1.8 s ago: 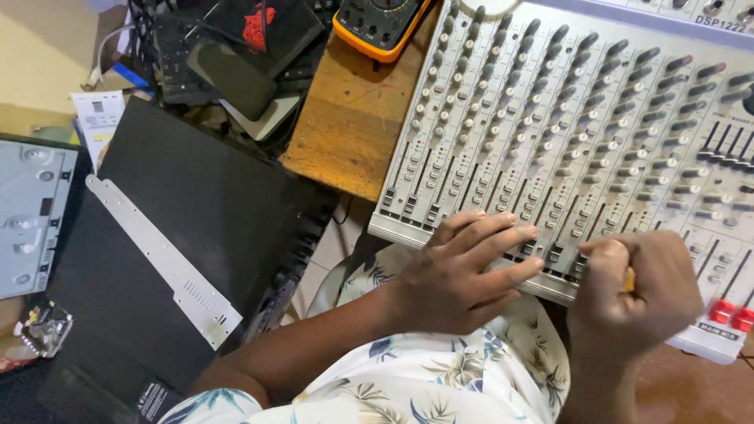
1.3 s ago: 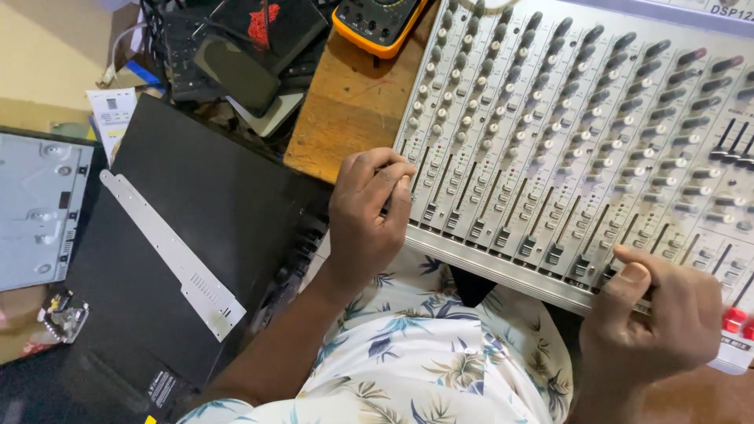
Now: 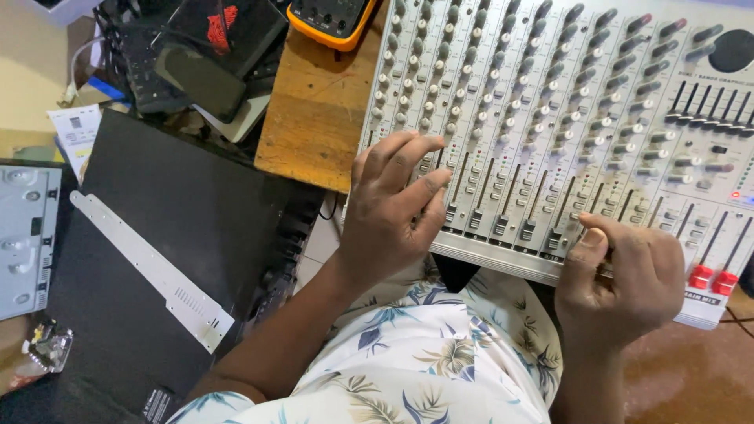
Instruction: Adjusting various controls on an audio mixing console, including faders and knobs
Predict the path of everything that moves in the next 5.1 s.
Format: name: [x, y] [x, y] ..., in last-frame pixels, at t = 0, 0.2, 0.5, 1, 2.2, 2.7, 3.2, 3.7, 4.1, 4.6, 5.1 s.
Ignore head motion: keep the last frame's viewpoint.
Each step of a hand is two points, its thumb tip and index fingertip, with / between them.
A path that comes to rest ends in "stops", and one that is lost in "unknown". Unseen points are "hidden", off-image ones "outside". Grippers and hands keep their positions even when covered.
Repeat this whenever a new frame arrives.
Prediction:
left hand: [439, 190]/[447, 180] [442, 196]/[447, 189] [469, 205]/[478, 189] [499, 208]/[507, 195] [510, 236]/[521, 233] [507, 253]/[527, 243] [517, 258]/[540, 242] stops
right hand: [602, 232]/[584, 223] [602, 231]/[585, 224] [603, 231]/[585, 222] [602, 231]/[584, 224] [666, 273]/[638, 309] outside outside/[735, 263] outside outside outside/[731, 185] outside/[742, 213]

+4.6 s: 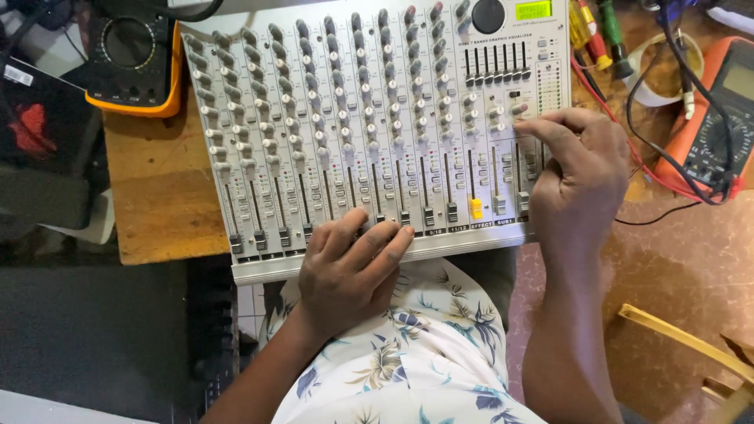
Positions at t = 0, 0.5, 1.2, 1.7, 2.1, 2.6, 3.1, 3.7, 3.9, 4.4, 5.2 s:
left hand: [399, 250]/[410, 233] [397, 252]/[410, 233] [404, 252]/[413, 234] [398, 255]/[411, 234] [281, 211]/[285, 186] [293, 214]/[294, 187] stops
right hand: [559, 164]/[522, 124] [565, 169]/[538, 143] [615, 183]/[601, 175] [567, 195]/[545, 183] [571, 183]/[552, 162] [575, 169]/[558, 146] [590, 117]/[580, 83] [586, 100]/[569, 65] [576, 125]/[556, 85] [574, 151]/[552, 121] [577, 154]/[569, 124]

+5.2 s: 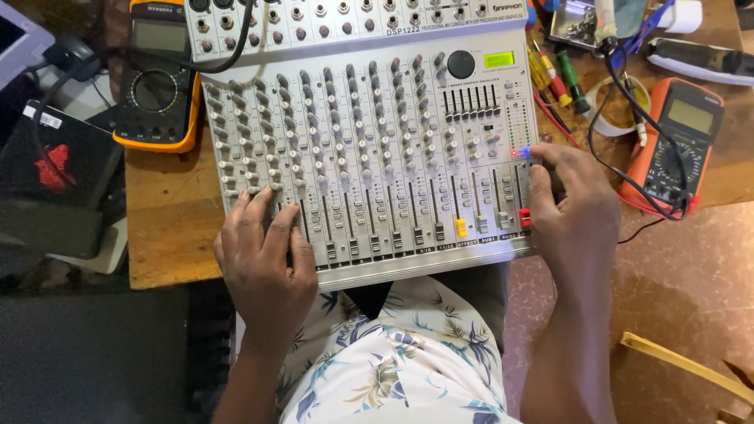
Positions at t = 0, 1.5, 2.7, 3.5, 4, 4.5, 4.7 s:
right hand: [541, 173]/[533, 148] [533, 156]/[530, 122] [555, 110]/[547, 87] [604, 161]/[637, 161] [561, 93]/[534, 98] [550, 92]/[527, 95] [536, 88]/[521, 113]

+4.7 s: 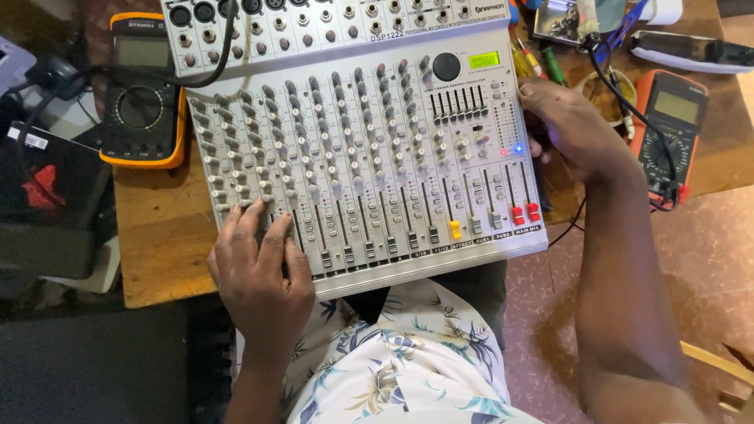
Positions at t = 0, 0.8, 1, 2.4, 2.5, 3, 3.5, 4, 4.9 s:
red fader cap: [517, 216] [517, 216] [517, 216] [517, 216] [517, 216] [517, 216] [517, 216] [513, 188] [512, 181]
red fader cap: [534, 212] [534, 212] [534, 212] [534, 212] [534, 212] [534, 212] [534, 212] [529, 190] [528, 186]
right hand: [521, 87]/[507, 113] [513, 87]/[498, 110] [511, 86]/[497, 110] [515, 114]/[509, 100] [518, 118]/[515, 102] [530, 121]/[522, 100] [537, 184]/[533, 155] [512, 200]/[515, 175] [530, 116]/[514, 97]

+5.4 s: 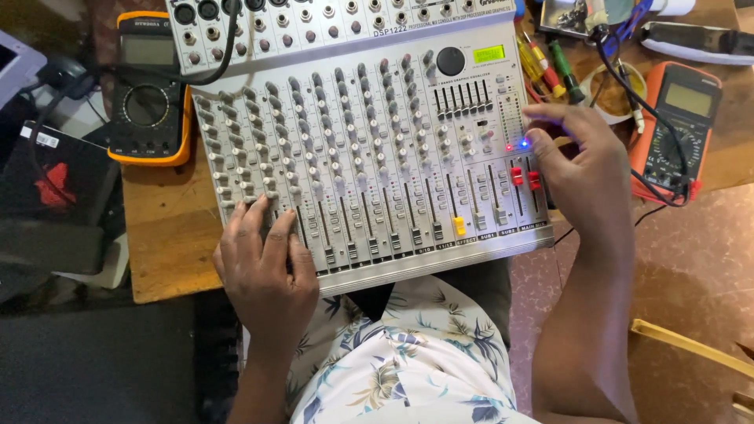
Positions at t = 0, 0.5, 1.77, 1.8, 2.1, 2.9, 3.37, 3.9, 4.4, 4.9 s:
left hand: [289, 239]/[292, 214] [292, 242]/[294, 222] [313, 248]/[318, 240] [313, 248]/[318, 240] [313, 247]/[316, 240] stops
right hand: [535, 136]/[526, 112] [513, 187]/[503, 172] [520, 193]/[515, 168] [520, 193]/[515, 168] [498, 233]/[488, 204] [572, 163]/[570, 146] [549, 160]/[555, 159] [521, 163]/[522, 149] [488, 136]/[486, 124] [484, 134]/[491, 131]

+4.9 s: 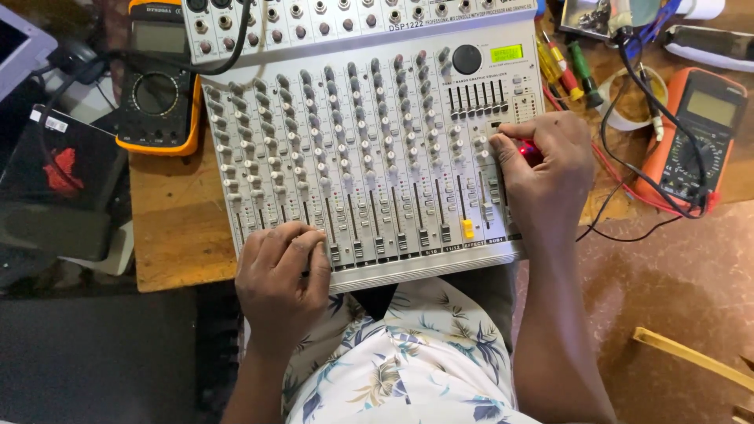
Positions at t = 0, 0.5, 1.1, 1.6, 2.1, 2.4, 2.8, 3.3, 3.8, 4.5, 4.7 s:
small equalizer slider: [504, 107] [504, 107] [504, 107] [506, 108] [505, 93] [503, 84] [502, 85] [501, 83] [503, 92] stops
right hand: [497, 137]/[504, 135] [512, 131]/[510, 126] [535, 138]/[526, 114] [527, 140]/[514, 111] [535, 153]/[509, 94] [528, 147]/[508, 86] [539, 157]/[501, 110] [537, 134]/[503, 81] [539, 150]/[509, 94] [536, 157]/[501, 97] [532, 160]/[500, 111]

